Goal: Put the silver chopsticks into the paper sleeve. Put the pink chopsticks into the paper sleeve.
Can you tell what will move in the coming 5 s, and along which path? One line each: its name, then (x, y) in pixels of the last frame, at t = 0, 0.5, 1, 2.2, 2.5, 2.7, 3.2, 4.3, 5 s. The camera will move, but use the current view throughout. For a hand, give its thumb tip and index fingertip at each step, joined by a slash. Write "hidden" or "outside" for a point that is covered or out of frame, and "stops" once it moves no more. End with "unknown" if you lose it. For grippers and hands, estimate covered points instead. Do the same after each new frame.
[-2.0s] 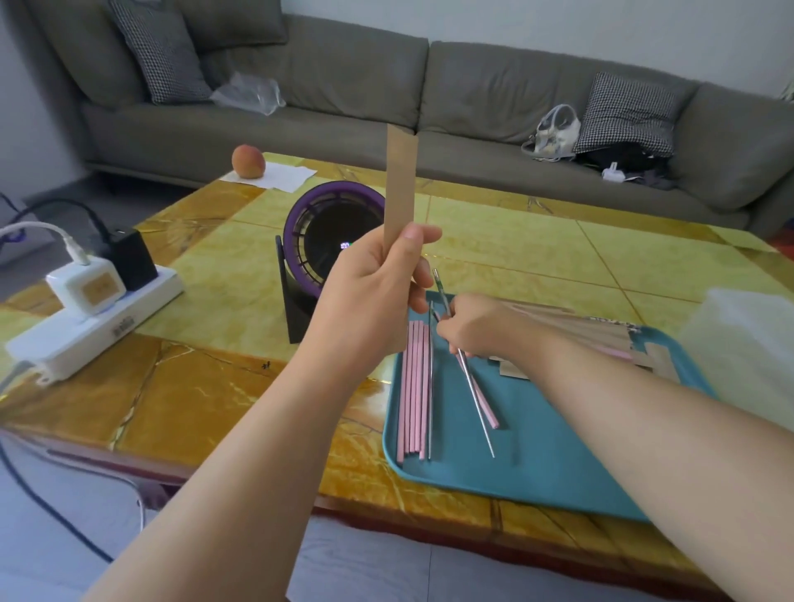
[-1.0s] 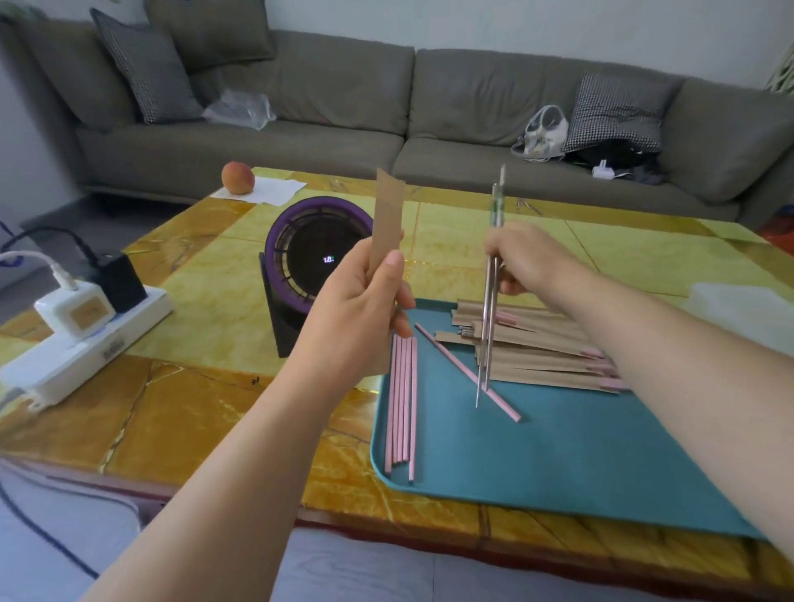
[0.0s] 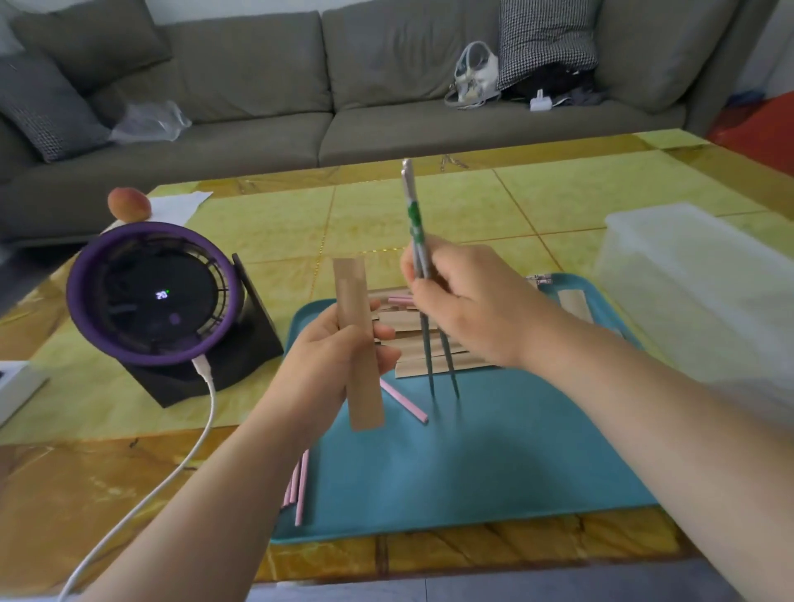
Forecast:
brown paper sleeve: (357, 344) (367, 384) (382, 403) (379, 416) (382, 419) (380, 420) (383, 393) (414, 338) (408, 337)
silver chopsticks: (427, 279) (536, 258) (509, 287) (513, 281) (468, 313) (461, 329) (448, 319) (497, 337) (497, 337)
brown paper sleeve: (574, 307) (574, 307) (574, 307) (574, 307) (574, 307) (574, 307) hidden (588, 358) (510, 285)
left hand: (368, 331)/(386, 305) (402, 329)/(417, 358) (424, 362)/(448, 386) (431, 376)/(444, 398) (432, 379)/(450, 397) (432, 378)/(451, 400) (426, 353)/(443, 366) (457, 386)/(447, 332) (447, 321)/(437, 280)
right hand: (407, 276)/(417, 291) (550, 210)/(537, 242) (502, 243)/(498, 273) (548, 220)/(525, 234) (463, 279)/(456, 283) (512, 232)/(550, 195) (477, 262)/(470, 238) (573, 340)/(564, 300) (504, 270)/(508, 247)

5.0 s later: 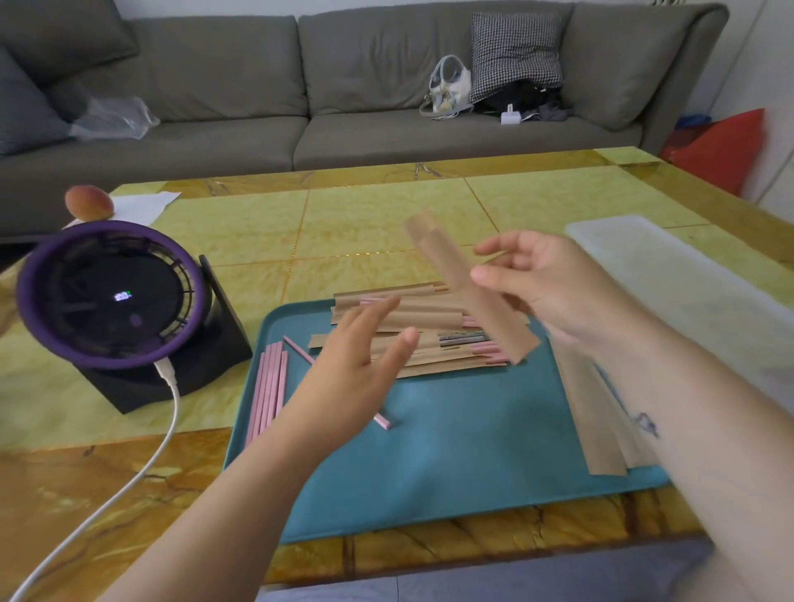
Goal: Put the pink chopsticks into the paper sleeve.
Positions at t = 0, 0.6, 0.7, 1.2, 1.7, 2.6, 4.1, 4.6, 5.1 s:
brown paper sleeve: (473, 288) (103, 326) (32, 343) outside outside outside (368, 389) (334, 401) (356, 424)
pink chopsticks: (305, 355) (305, 355) (305, 355) (248, 416) (292, 421) (309, 430) (418, 363) (498, 280) (493, 294)
left hand: (414, 323)/(406, 283) (191, 253)/(219, 236) (161, 253)/(193, 238) (93, 242)/(131, 233) (44, 245)/(90, 232) (35, 254)/(74, 239) (425, 358)/(425, 372) (400, 361)/(396, 374) (424, 394)/(433, 411)
right hand: (468, 274)/(471, 253) (371, 370)/(347, 373) (353, 381)/(321, 390) (277, 401)/(279, 404) (275, 382)/(296, 389) (301, 390)/(305, 393) (411, 328)/(416, 317) (529, 221)/(516, 250) (515, 227)/(503, 255)

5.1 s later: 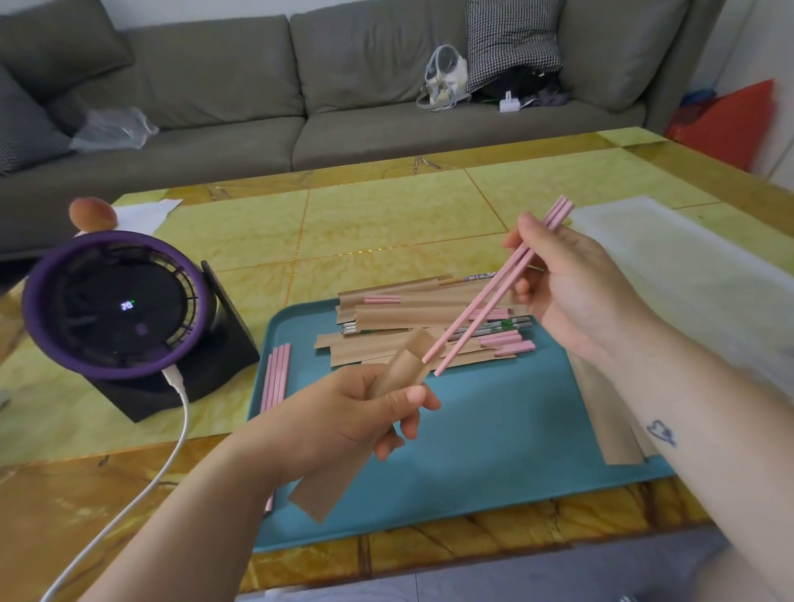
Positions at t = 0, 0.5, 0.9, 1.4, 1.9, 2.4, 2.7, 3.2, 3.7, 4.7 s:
brown paper sleeve: (365, 425) (358, 428) (360, 429) (343, 409) (355, 424) (357, 430) (363, 425) (354, 403) (364, 396) (414, 340)
pink chopsticks: (499, 285) (466, 309) (462, 322) (467, 305) (467, 310) (459, 318) (439, 336) (407, 305) (421, 323) (487, 319)
brown paper sleeve: (607, 412) (607, 412) (607, 412) (607, 412) (607, 412) (607, 412) (607, 412) (607, 412) (607, 412) (594, 390)
left hand: (432, 391)/(442, 407) (427, 388)/(440, 412) (423, 380)/(443, 414) (395, 346)/(398, 371) (418, 375)/(427, 406) (423, 386)/(429, 416) (426, 377)/(435, 409) (400, 343)/(415, 375) (410, 351)/(419, 350) (431, 401)/(425, 345)
right hand: (518, 215)/(507, 245) (467, 258)/(455, 280) (474, 262)/(468, 278) (498, 250)/(486, 238) (508, 239)/(503, 232) (502, 242)/(496, 237) (437, 300)/(438, 286) (419, 301)/(395, 279) (431, 298)/(420, 288) (553, 354)/(525, 307)

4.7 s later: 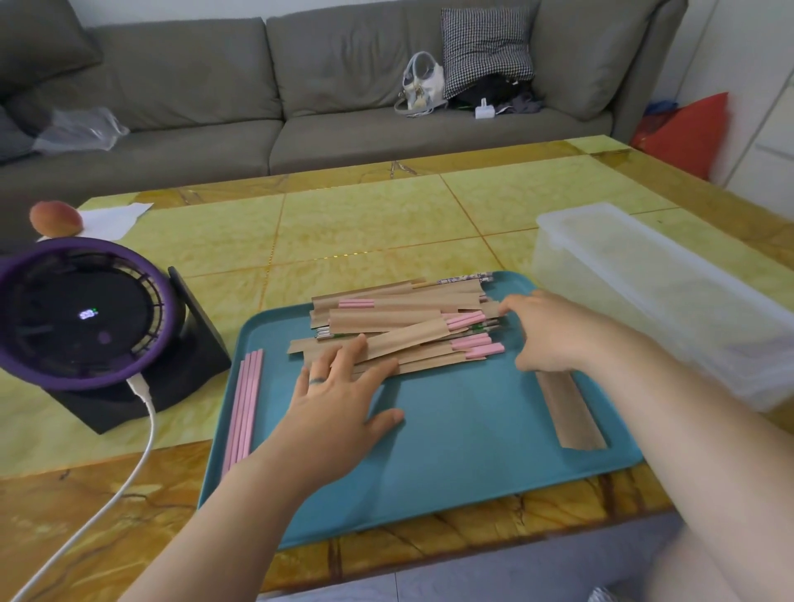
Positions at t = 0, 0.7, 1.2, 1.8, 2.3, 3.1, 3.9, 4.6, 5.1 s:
brown paper sleeve: (557, 387) (421, 360) (284, 323) (97, 415) outside outside outside (244, 397) (354, 407)
pink chopsticks: (248, 407) (248, 407) (248, 407) (248, 407) (247, 434) (267, 438) (326, 426) (383, 315) (486, 257)
left hand: (403, 403)/(398, 347) (403, 358)/(413, 338) (317, 325)/(333, 325) (217, 363)/(240, 362) (17, 303)/(59, 301) (26, 307)/(69, 300) (52, 307)/(96, 300) (291, 333)/(324, 330) (392, 354)/(416, 377)
right hand: (522, 354)/(495, 309) (410, 308)/(411, 292) (370, 350)/(362, 348) (207, 319)/(211, 343) (240, 389)/(246, 363) (251, 397)/(251, 365) (292, 398)/(303, 401) (369, 321)/(368, 334) (474, 218)/(469, 246)

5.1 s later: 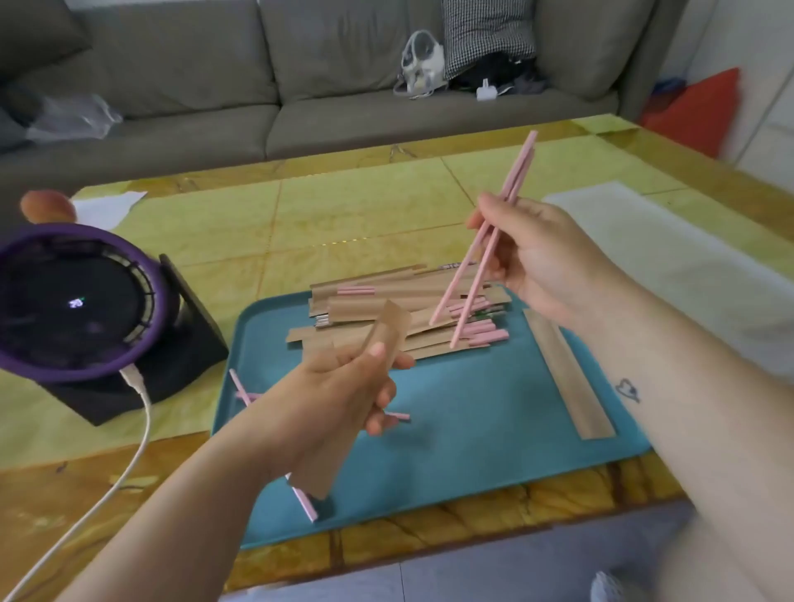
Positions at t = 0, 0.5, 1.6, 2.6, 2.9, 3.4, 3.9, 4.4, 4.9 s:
brown paper sleeve: (352, 397) (328, 428) (338, 402) (343, 403) (351, 401) (347, 394) (388, 321) (396, 339) (397, 346)
pink chopsticks: (490, 238) (445, 278) (437, 298) (455, 283) (440, 300) (400, 305) (439, 288) (448, 321) (448, 321)
brown paper sleeve: (569, 375) (569, 375) (569, 375) (569, 375) (569, 375) (569, 375) (569, 375) (572, 379) (517, 310)
left hand: (392, 342)/(417, 366) (386, 350)/(418, 389) (371, 367)/(388, 389) (375, 369)/(387, 398) (387, 368)/(402, 396) (372, 352)/(395, 380) (374, 346)/(371, 285) (396, 364)/(410, 314) (390, 354)/(397, 311)
right hand: (477, 198)/(471, 228) (435, 238)/(427, 259) (419, 275)/(414, 290) (507, 188)/(473, 214) (460, 218)/(440, 261) (444, 239)/(414, 233) (447, 269)/(443, 265) (532, 343)/(519, 299) (501, 252)/(495, 217)

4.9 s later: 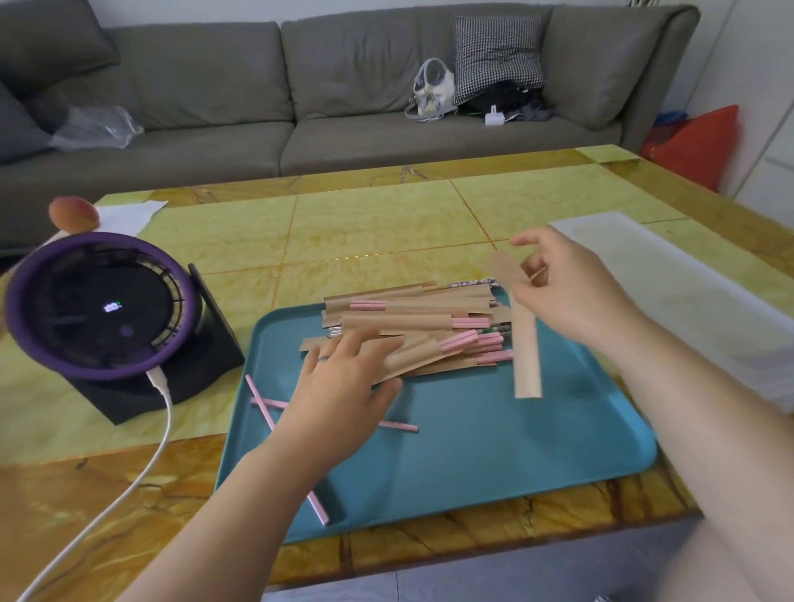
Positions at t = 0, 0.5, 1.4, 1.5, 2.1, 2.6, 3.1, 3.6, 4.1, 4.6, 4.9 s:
brown paper sleeve: (524, 329) (270, 325) hidden hidden (112, 388) (350, 343) (358, 298) (354, 328) (384, 379) (371, 392) (366, 396)
pink chopsticks: (304, 434) (294, 434) (278, 433) (263, 436) (290, 364) (409, 347) (396, 332) (399, 336) (498, 254) (496, 262) (487, 258)
left hand: (400, 366)/(408, 325) (351, 336)/(355, 279) (95, 298)/(148, 285) (92, 299)/(146, 288) (255, 367)/(266, 349) (382, 327)/(398, 312) (398, 288)/(398, 290) (404, 300)/(402, 313) (403, 319)/(434, 347) (401, 327)/(440, 356) (399, 325)/(439, 355)
right hand: (508, 274)/(503, 241) (305, 316)/(313, 320) (293, 378)/(300, 387) (267, 400)/(290, 399) (297, 315)/(302, 321) (389, 294)/(387, 313) (393, 280)/(385, 304) (388, 282)/(390, 297) (528, 188)/(513, 220) (521, 194)/(514, 222) (513, 195)/(504, 218)

